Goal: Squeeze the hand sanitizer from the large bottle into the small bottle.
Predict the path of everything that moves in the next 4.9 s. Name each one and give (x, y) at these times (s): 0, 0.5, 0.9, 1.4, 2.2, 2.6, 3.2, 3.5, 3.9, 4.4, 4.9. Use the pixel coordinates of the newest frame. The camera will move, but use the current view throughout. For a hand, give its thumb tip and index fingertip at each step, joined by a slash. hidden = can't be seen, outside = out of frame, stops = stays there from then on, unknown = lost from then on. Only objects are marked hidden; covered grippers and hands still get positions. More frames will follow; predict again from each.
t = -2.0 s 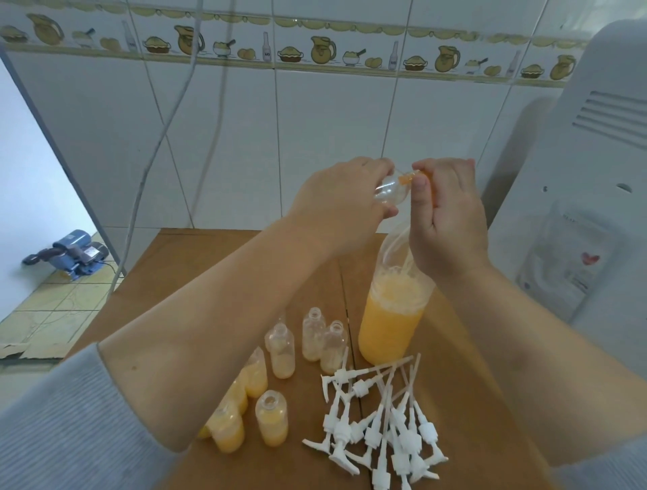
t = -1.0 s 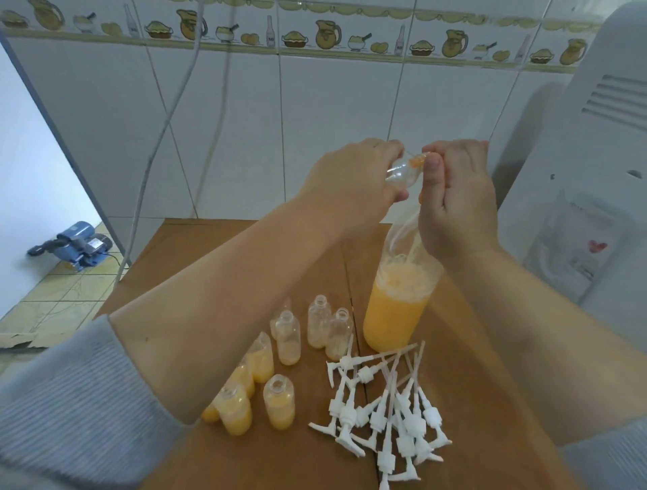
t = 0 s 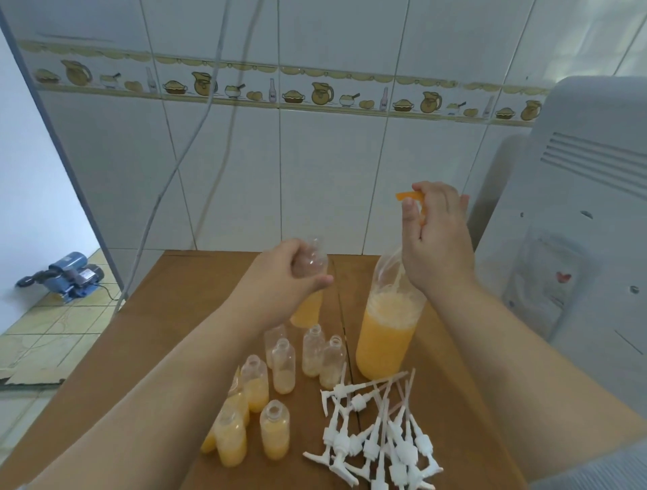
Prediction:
small clear plastic bottle: (308, 285) (289, 373) (301, 398) (302, 404) stops
small clear plastic bottle: (283, 366) (283, 366) (283, 366) (283, 366) (286, 367) (290, 365) (304, 253) (329, 232) (361, 224) (363, 215) (372, 222)
left hand: (335, 275)/(315, 249) (312, 370)/(293, 353) (320, 394)/(310, 363) (321, 387)/(313, 360) (290, 356)/(287, 337) (292, 348)/(289, 336) (315, 226)/(313, 227) (341, 230)/(328, 206) (374, 229)/(365, 194) (378, 220)/(374, 188) (387, 226)/(381, 199)
right hand: (413, 196)/(413, 187) (409, 197)/(413, 188) (410, 199)/(412, 188) (412, 199)/(414, 188) (412, 199)/(413, 188) (414, 199)/(414, 189) (415, 207)/(416, 182) (410, 205)/(413, 187) (409, 204)/(410, 188) (417, 195)/(406, 191) (422, 199)/(406, 204)

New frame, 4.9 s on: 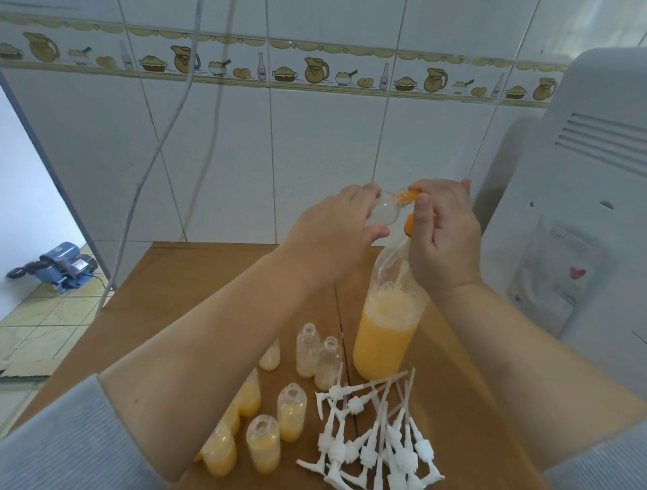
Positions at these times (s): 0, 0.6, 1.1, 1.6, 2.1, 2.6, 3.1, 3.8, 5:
left hand: (387, 220)/(380, 190) (391, 224)/(382, 197) (392, 224)/(381, 194) (388, 221)/(380, 191) (386, 217)/(382, 187) (388, 215)/(385, 182) (391, 210)/(388, 176) (390, 214)/(388, 174) (388, 224)/(385, 187)
right hand: (428, 190)/(408, 195) (428, 194)/(408, 200) (422, 194)/(405, 195) (417, 191)/(403, 191) (412, 189)/(405, 185) (416, 190)/(409, 179) (426, 189)/(428, 164) (449, 170)/(441, 205) (447, 194)/(429, 206)

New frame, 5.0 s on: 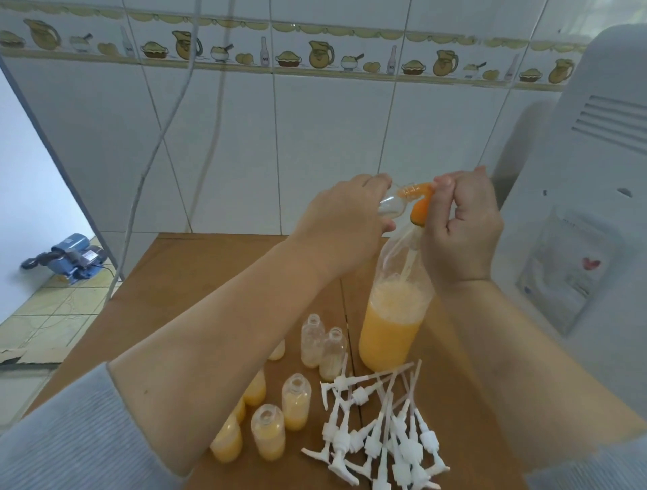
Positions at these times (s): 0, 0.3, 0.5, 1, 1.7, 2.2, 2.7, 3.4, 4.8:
small clear plastic bottle: (378, 212) (382, 201) (375, 212) (310, 243) (286, 361) (281, 371) stops
small clear plastic bottle: (278, 348) (278, 348) (278, 348) (278, 348) (278, 348) (278, 348) (274, 319) (364, 211) (375, 213)
left hand: (394, 213)/(392, 175) (400, 201)/(397, 164) (394, 212)/(391, 175) (339, 238)/(323, 216) (295, 357)/(299, 331) (263, 314)/(265, 284) (276, 315)/(282, 290) (377, 210)/(372, 181) (402, 209)/(380, 186)
right hand: (456, 181)/(437, 194) (469, 169)/(446, 180) (457, 181)/(437, 196) (466, 165)/(450, 178) (464, 164)/(446, 175) (456, 166)/(436, 166) (453, 167)/(436, 163) (442, 177)/(432, 160) (441, 192)/(424, 183)

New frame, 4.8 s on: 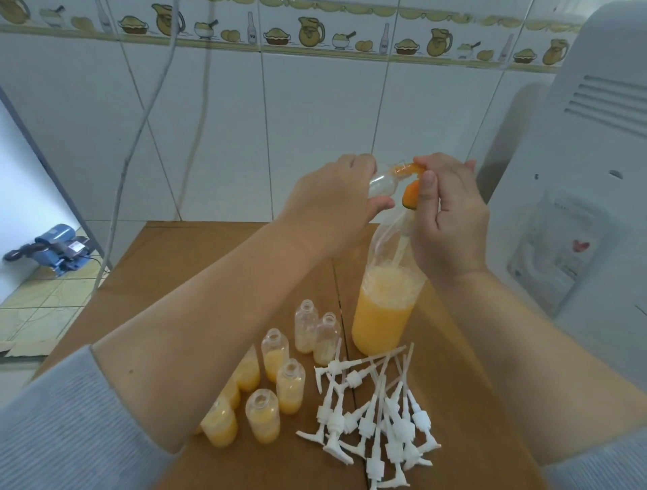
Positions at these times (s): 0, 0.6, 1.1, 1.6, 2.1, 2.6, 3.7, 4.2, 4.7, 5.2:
small clear plastic bottle: (369, 190) (371, 186) (370, 186) (370, 187) (373, 184) (372, 184) (381, 192) (380, 195) (378, 200) (315, 203)
left hand: (395, 191)/(373, 168) (391, 186)/(377, 163) (393, 185)/(379, 162) (393, 183)/(380, 158) (398, 183)/(382, 162) (397, 184)/(382, 164) (405, 189)/(388, 171) (404, 196)/(387, 178) (401, 199)/(386, 183) (348, 205)/(333, 176)
right hand: (436, 173)/(418, 164) (441, 166)/(421, 157) (443, 164)/(422, 155) (441, 166)/(424, 153) (443, 166)/(426, 154) (445, 163)/(427, 151) (450, 169)/(432, 157) (448, 176)/(431, 161) (444, 180)/(427, 166) (447, 159)/(431, 142)

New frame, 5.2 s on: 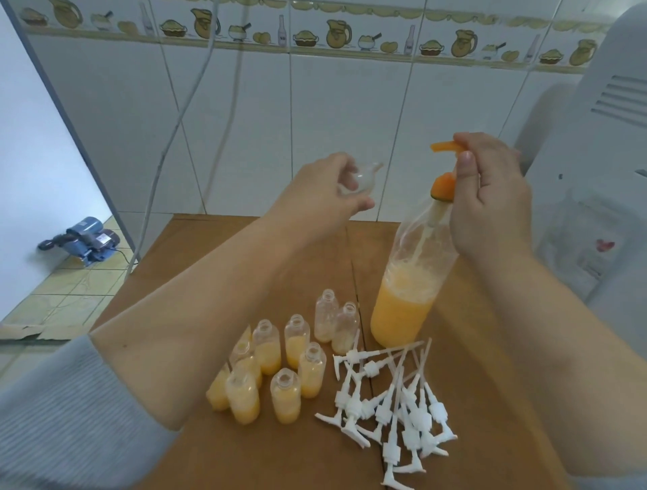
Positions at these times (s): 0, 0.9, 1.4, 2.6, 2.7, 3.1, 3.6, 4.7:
small clear plastic bottle: (349, 189) (282, 314) (287, 321) stops
small clear plastic bottle: (326, 315) (326, 315) (327, 316) (387, 183) (396, 183) (407, 173) (414, 171) (403, 181)
left hand: (375, 196)/(361, 168) (285, 309)/(290, 285) (320, 315)/(332, 284) (405, 191)/(392, 169) (412, 188)/(400, 165) (417, 179)/(409, 154) (423, 180)/(415, 154) (418, 190)/(409, 167)
right hand: (473, 152)/(458, 137) (463, 154)/(459, 134) (462, 155)/(457, 134) (455, 159)/(451, 141) (453, 160)/(449, 142) (457, 160)/(449, 143) (470, 157)/(456, 143) (454, 168)/(443, 153)

